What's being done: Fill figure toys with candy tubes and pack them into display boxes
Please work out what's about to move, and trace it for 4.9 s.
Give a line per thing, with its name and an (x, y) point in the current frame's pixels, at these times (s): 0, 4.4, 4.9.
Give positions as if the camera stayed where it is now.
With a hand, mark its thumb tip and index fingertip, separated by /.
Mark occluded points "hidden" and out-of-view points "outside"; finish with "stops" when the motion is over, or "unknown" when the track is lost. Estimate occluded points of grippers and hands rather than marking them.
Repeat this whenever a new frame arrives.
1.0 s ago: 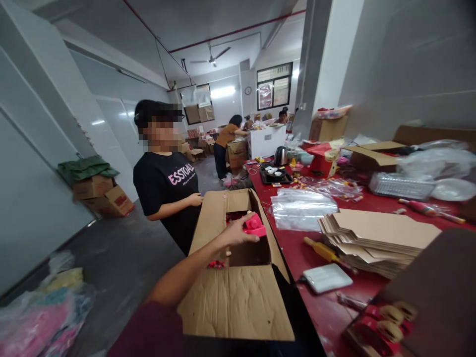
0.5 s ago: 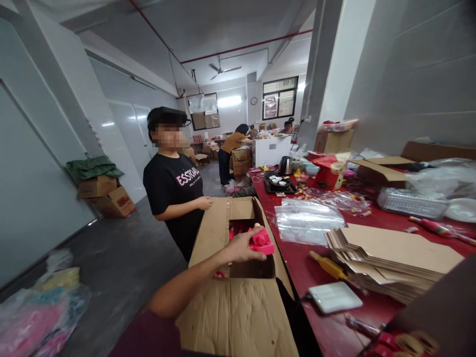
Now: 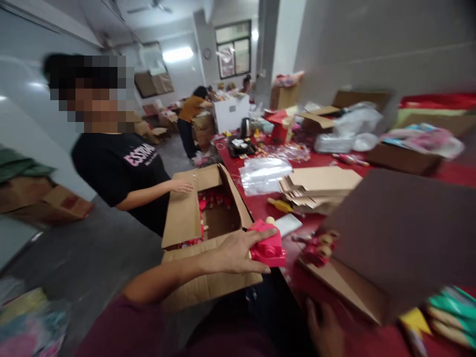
pink figure toy with picture label: (268, 246) hidden outside
left hand: (273, 275)/(277, 230) outside outside

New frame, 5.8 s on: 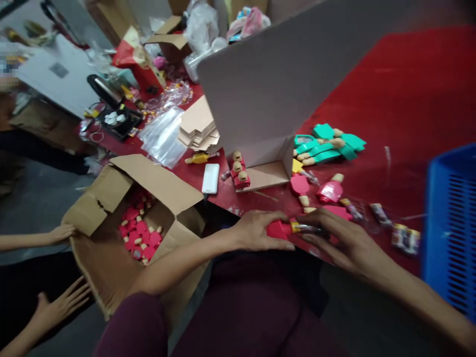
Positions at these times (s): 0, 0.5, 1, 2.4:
pink figure toy: (278, 229) (273, 238) (253, 247) (277, 211)
candy tube with yellow cap: (305, 228) (286, 240) (270, 250) (292, 204)
bunch of green figure toys: (316, 151) (316, 151) (316, 151) (306, 145)
left hand: (293, 250)/(289, 222) (286, 256)/(280, 234) (267, 263)/(263, 253) (284, 211)/(280, 204)

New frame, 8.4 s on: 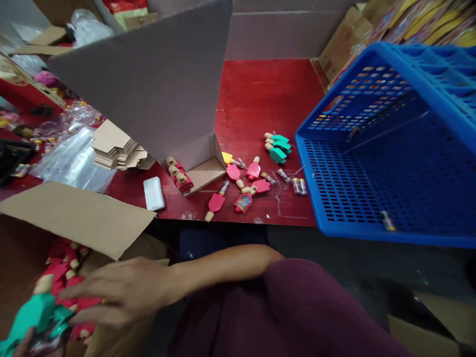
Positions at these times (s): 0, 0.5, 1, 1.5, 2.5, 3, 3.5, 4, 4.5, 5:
pink figure toy: (216, 203) (216, 203) (216, 203) (216, 203) (216, 203) (218, 199) (216, 195) (218, 205) (228, 238) (226, 239)
candy tube with yellow cap: (225, 187) (225, 187) (225, 187) (225, 187) (225, 187) (223, 186) (224, 184) (232, 191) (240, 228) (238, 229)
candy tube with yellow cap: (388, 220) (388, 220) (388, 220) (388, 220) (388, 220) (338, 208) (292, 198) (250, 188) hidden hidden
cardboard display box with tall lid: (197, 165) (197, 165) (197, 165) (197, 166) (208, 159) stops
right hand: (86, 315)/(67, 335) (282, 199)/(281, 194) (255, 162)/(261, 165) (233, 160)/(230, 158) (314, 166)/(322, 164) unknown

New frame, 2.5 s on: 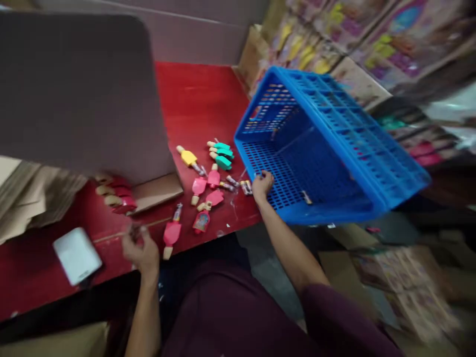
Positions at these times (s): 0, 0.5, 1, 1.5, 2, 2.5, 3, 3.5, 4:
pink figure toy: (172, 233) (175, 228) (172, 223) (172, 244) (192, 278) (189, 280) (189, 287) (198, 296) (195, 289)
candy tube with yellow cap: (178, 212) (178, 211) (177, 208) (185, 223) (200, 266) (198, 268) (199, 275) (205, 284) (203, 278)
candy tube with yellow cap: (306, 197) (277, 200) (244, 203) (205, 206) hidden hidden hidden hidden hidden
left hand: (144, 224)/(135, 216) (177, 228)/(171, 217) (174, 227)/(166, 212) (180, 249)/(172, 228) (199, 287)/(199, 262) (193, 292)/(195, 265) (190, 295)/(192, 269) (197, 307)/(198, 280) (197, 296)/(198, 271)

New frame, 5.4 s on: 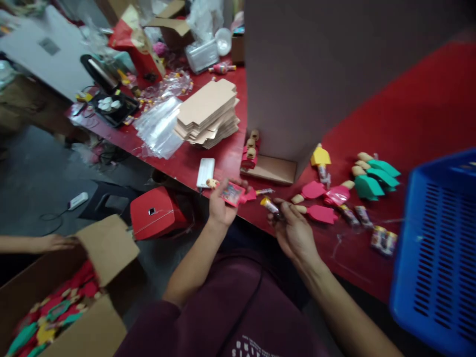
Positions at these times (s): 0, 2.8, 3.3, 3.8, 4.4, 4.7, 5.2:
pink figure toy with picture label: (232, 194) (153, 188) (201, 180) (214, 183) (223, 187) (223, 185) hidden
candy tube with yellow cap: (270, 206) (185, 199) (217, 187) (229, 193) (241, 201) (239, 199) hidden
left hand: (226, 177)/(230, 177) (139, 173)/(145, 177) (187, 161)/(194, 167) (206, 164)/(208, 170) (218, 170)/(217, 171) (218, 169)/(217, 172) unknown
right hand: (281, 202)/(276, 201) (189, 204)/(187, 197) (220, 195)/(213, 185) (229, 198)/(233, 194) (242, 200)/(236, 204) (233, 205)/(238, 198) unknown

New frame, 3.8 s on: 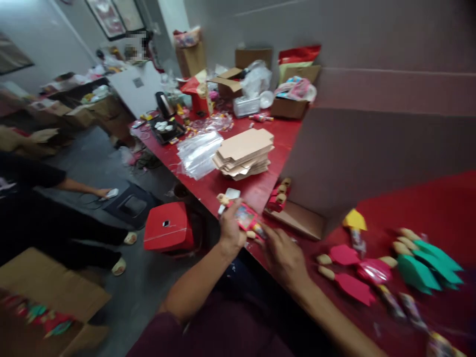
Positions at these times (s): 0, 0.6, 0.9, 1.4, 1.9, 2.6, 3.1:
pink figure toy with picture label: (245, 216) (257, 225) (255, 222) hidden hidden (256, 241) (301, 195)
candy tube with yellow cap: (260, 231) (271, 242) (269, 240) hidden hidden (259, 272) hidden
left hand: (245, 198)/(244, 203) (258, 208)/(255, 208) (256, 207)/(253, 208) unknown
right hand: (260, 237)/(262, 232) (274, 243)/(264, 244) (264, 246)/(267, 238) unknown

